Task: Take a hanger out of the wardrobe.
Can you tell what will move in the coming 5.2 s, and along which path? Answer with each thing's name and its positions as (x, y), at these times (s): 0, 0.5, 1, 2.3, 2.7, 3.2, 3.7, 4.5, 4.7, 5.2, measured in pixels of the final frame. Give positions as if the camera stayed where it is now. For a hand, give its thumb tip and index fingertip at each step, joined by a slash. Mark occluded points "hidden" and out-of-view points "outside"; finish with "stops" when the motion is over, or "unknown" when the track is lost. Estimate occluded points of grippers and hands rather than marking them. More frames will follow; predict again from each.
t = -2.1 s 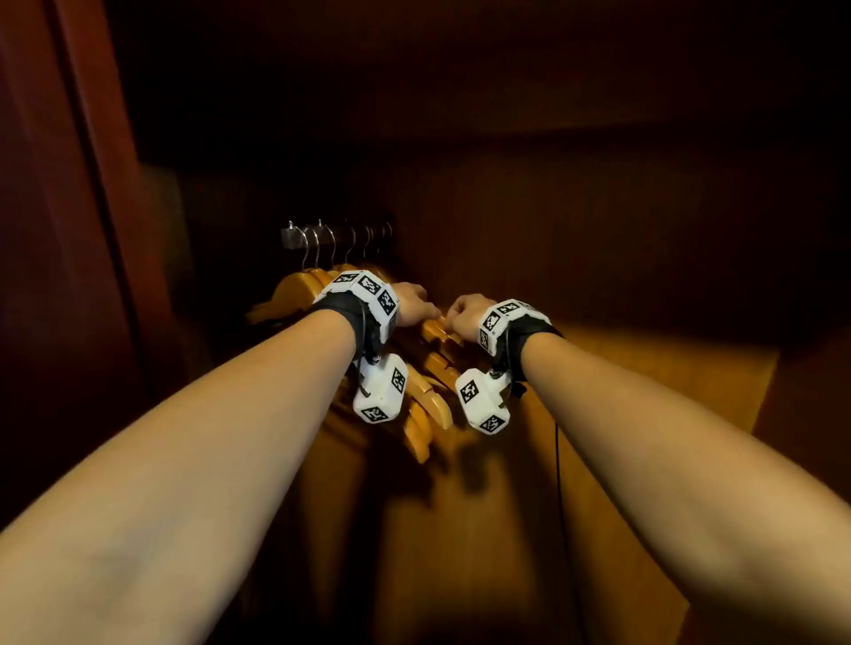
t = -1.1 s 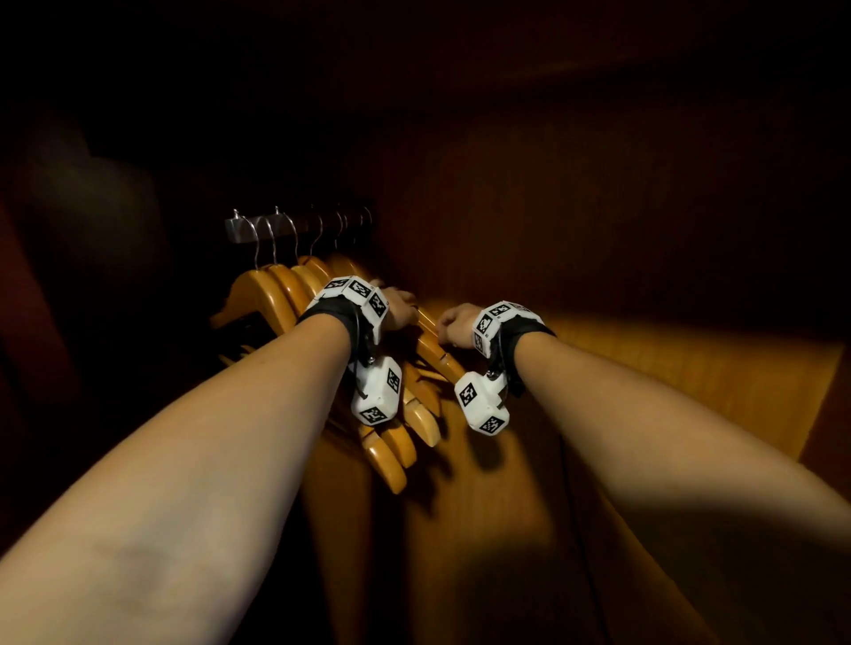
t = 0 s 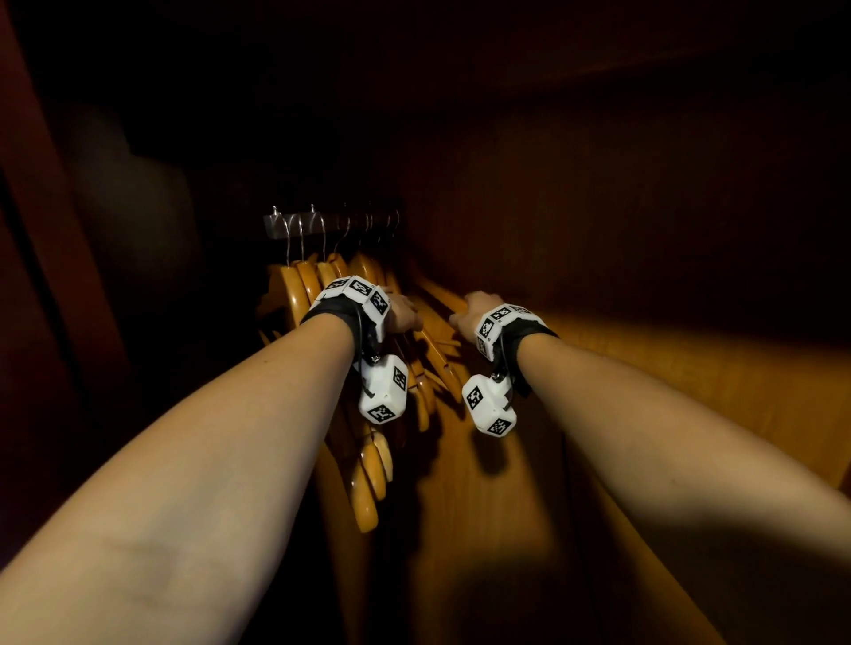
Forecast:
wooden hanger: (425, 283) (439, 258) (488, 246) hidden hidden hidden hidden hidden hidden hidden
left hand: (410, 332)/(400, 318) (435, 322)/(423, 303) (471, 293)/(457, 277) outside/(665, 606) unknown
right hand: (453, 317)/(467, 311) (483, 288)/(504, 296) (560, 284)/(592, 290) unknown

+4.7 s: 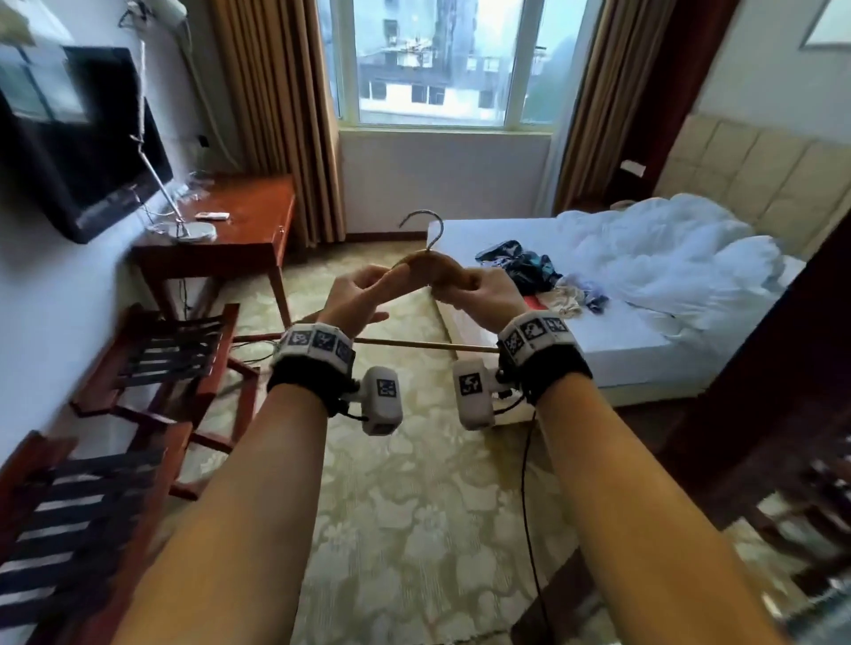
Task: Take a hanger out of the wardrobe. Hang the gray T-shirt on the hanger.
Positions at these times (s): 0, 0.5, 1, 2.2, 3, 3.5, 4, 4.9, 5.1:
wooden hanger: (428, 274) (457, 222) (459, 181) (531, 168) (533, 197) (528, 216) (528, 233) (534, 220) (543, 209)
gray T-shirt: hidden hidden hidden (514, 264) (514, 264) (514, 264) (512, 265) (521, 238) (530, 225)
left hand: (406, 268)/(403, 276) (446, 216)/(438, 230) (450, 179)/(445, 187) (525, 165)/(525, 171) (523, 191)/(523, 196) (505, 226)/(505, 224) (509, 243)/(509, 246) (529, 216)/(528, 215) (538, 202)/(537, 203)
right hand: (427, 294)/(440, 296) (454, 224)/(462, 233) (459, 178)/(464, 189) (529, 164)/(533, 171) (532, 203)/(534, 200) (525, 222)/(527, 218) (524, 237)/(525, 235) (525, 220)/(528, 222) (534, 209)/(535, 211)

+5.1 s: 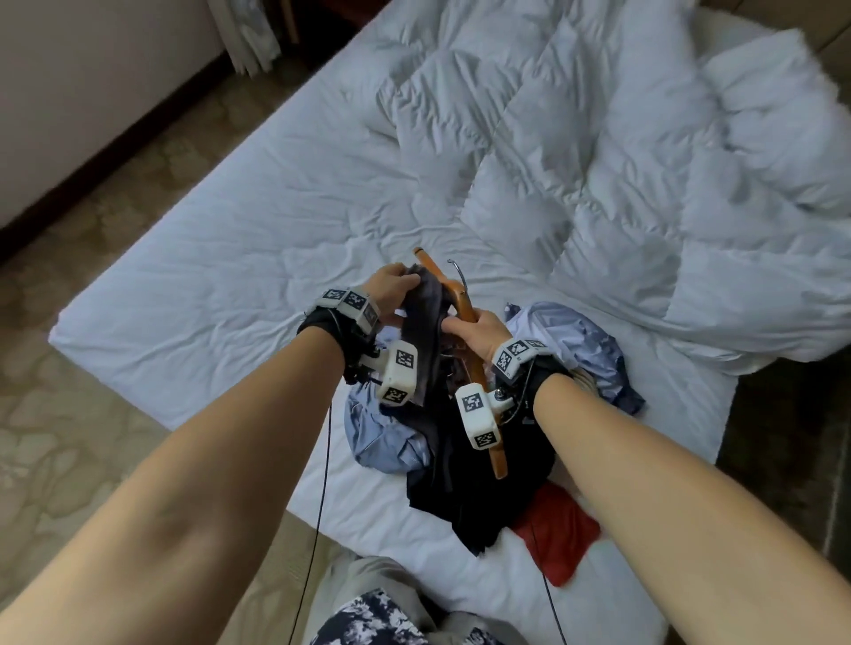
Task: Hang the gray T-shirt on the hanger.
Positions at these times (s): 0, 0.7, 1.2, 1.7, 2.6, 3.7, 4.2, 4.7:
wooden hanger: (463, 314) (670, 274) outside outside outside hidden outside outside
gray T-shirt: (423, 332) (545, 344) (588, 320) (656, 215) (693, 181) (645, 197) (625, 245) (626, 262)
left hand: (419, 280)/(421, 283) (574, 249)/(599, 247) (685, 251)/(702, 225) (746, 148)/(754, 124) unknown
right hand: (437, 326)/(441, 328) (606, 310)/(601, 292) (830, 162)/(811, 149) outside outside unknown

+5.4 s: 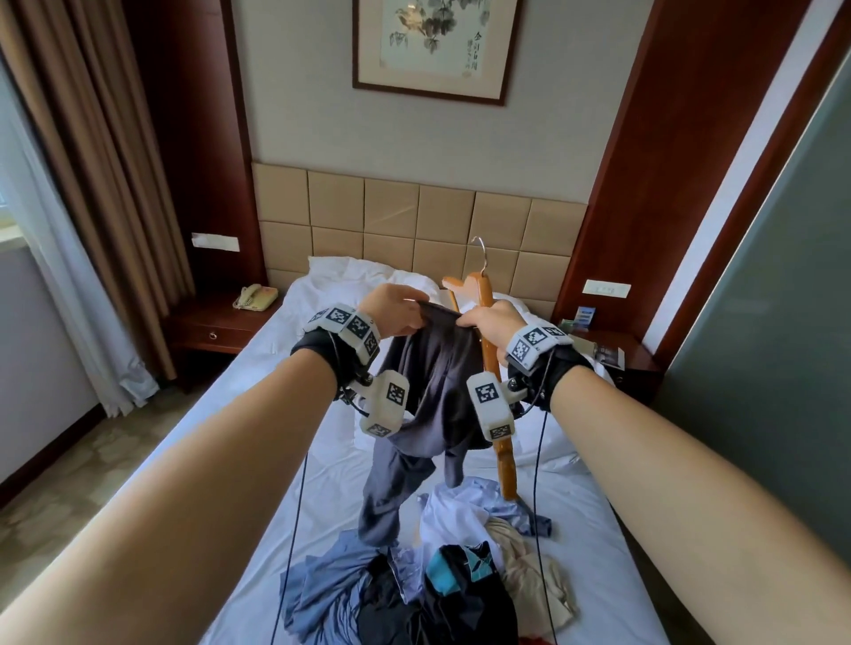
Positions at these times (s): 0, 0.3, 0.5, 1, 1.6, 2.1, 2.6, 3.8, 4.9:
wooden hanger: (484, 306) (477, 299) (482, 293) (488, 296) (471, 319) (460, 302) (465, 311) (488, 310) (462, 306)
gray T-shirt: (432, 399) (435, 418) (443, 417) (437, 417) (412, 445) (413, 442) (438, 456) (351, 426) (355, 423)
left hand: (420, 323)/(427, 306) (434, 320)/(433, 297) (437, 344)/(434, 342) (430, 335)/(406, 336) (424, 299)/(436, 296) (425, 303)/(436, 300) (429, 316)/(434, 315) (342, 265)/(345, 266) (378, 283)/(380, 288)
right hand: (451, 322)/(460, 324) (452, 314)/(456, 314) (455, 309)/(463, 309) (461, 313)/(468, 309) (450, 336)/(453, 331) (435, 322)/(444, 314) (440, 331)/(450, 325) (517, 270)/(500, 311) (458, 299)/(472, 305)

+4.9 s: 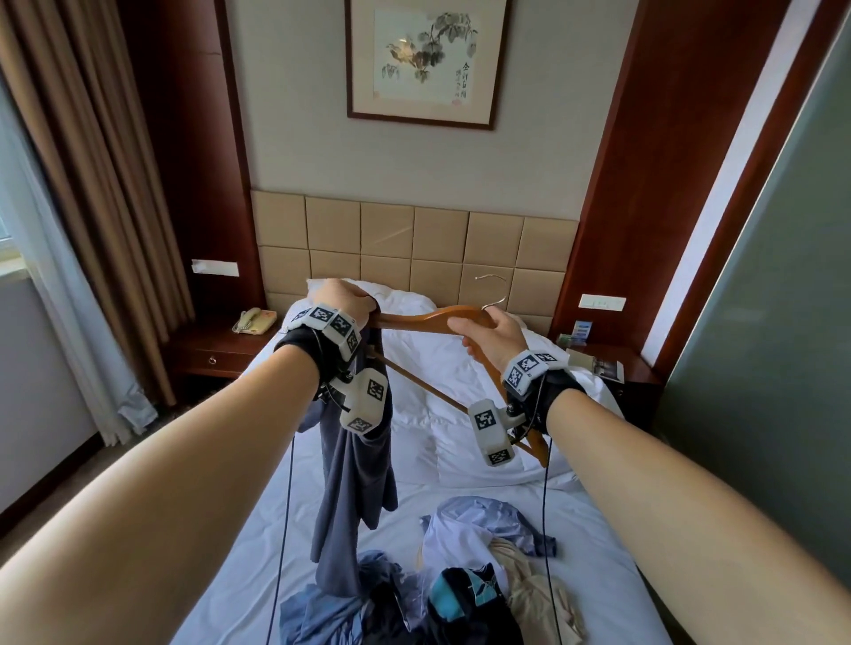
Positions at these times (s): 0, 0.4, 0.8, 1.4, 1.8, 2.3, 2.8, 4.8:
wooden hanger: (455, 326) (439, 313) (454, 312) (537, 334) (613, 357) (687, 378) (710, 367) (639, 332)
gray T-shirt: (352, 446) (381, 450) (406, 450) (496, 490) (579, 535) (667, 591) (672, 572) (594, 472)
left hand: (372, 306)/(375, 311) (402, 299)/(399, 309) (442, 285)/(444, 292) (574, 306)/(529, 328) (659, 327)/(599, 361) (726, 347)/(691, 367) (744, 334)/(695, 347) (652, 292)/(621, 313)
right hand: (451, 320)/(465, 325) (442, 326)/(445, 306) (448, 331)/(447, 317) (525, 347)/(519, 330) (596, 369)/(590, 352) (714, 373)/(678, 362) (725, 362)/(720, 358) (770, 394)/(744, 399)

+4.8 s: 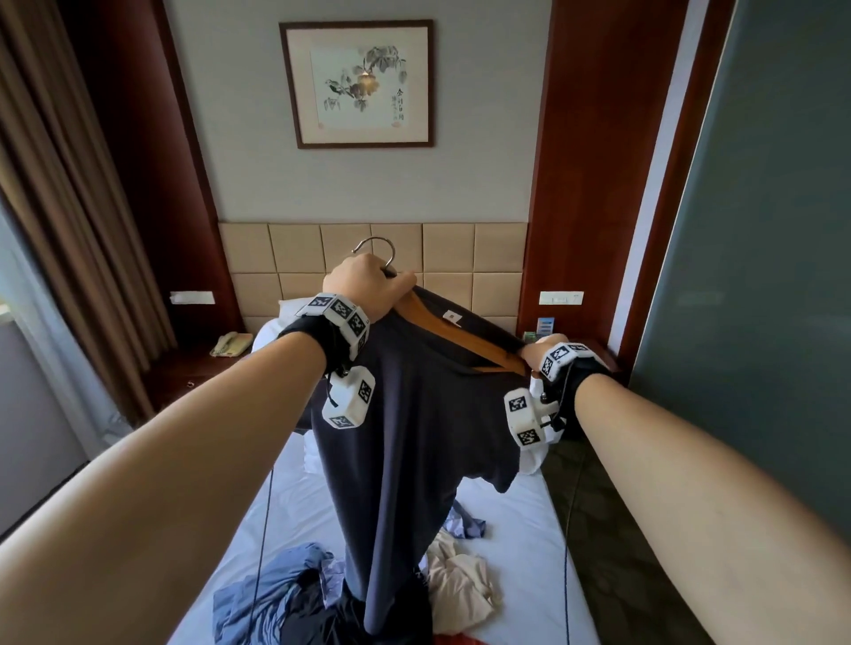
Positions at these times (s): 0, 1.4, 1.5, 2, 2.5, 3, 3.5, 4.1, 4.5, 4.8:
wooden hanger: (406, 309) (417, 313) (411, 315) (382, 328) (361, 324) (359, 327) (351, 351) (332, 357) (330, 362) (320, 365)
gray T-shirt: (406, 432) (424, 439) (410, 438) (379, 449) (343, 445) (318, 446) (304, 456) (286, 459) (284, 465) (292, 464)
left hand: (408, 274)/(391, 295) (424, 283)/(398, 309) (418, 286)/(390, 311) (391, 296)/(368, 327) (332, 302)/(339, 336) (280, 341)/(271, 360) (238, 375)/(241, 377) (206, 390)/(211, 401) (249, 367)/(259, 367) (286, 384)/(279, 381)
right hand: (584, 357)/(563, 363) (456, 311)/(453, 329) (435, 321)/(439, 327) (411, 349)/(408, 338) (375, 337)/(392, 337) (374, 340)/(384, 339) (362, 365)/(376, 368) (343, 370)/(359, 369) (337, 380)/(352, 380) (324, 383)/(341, 375)

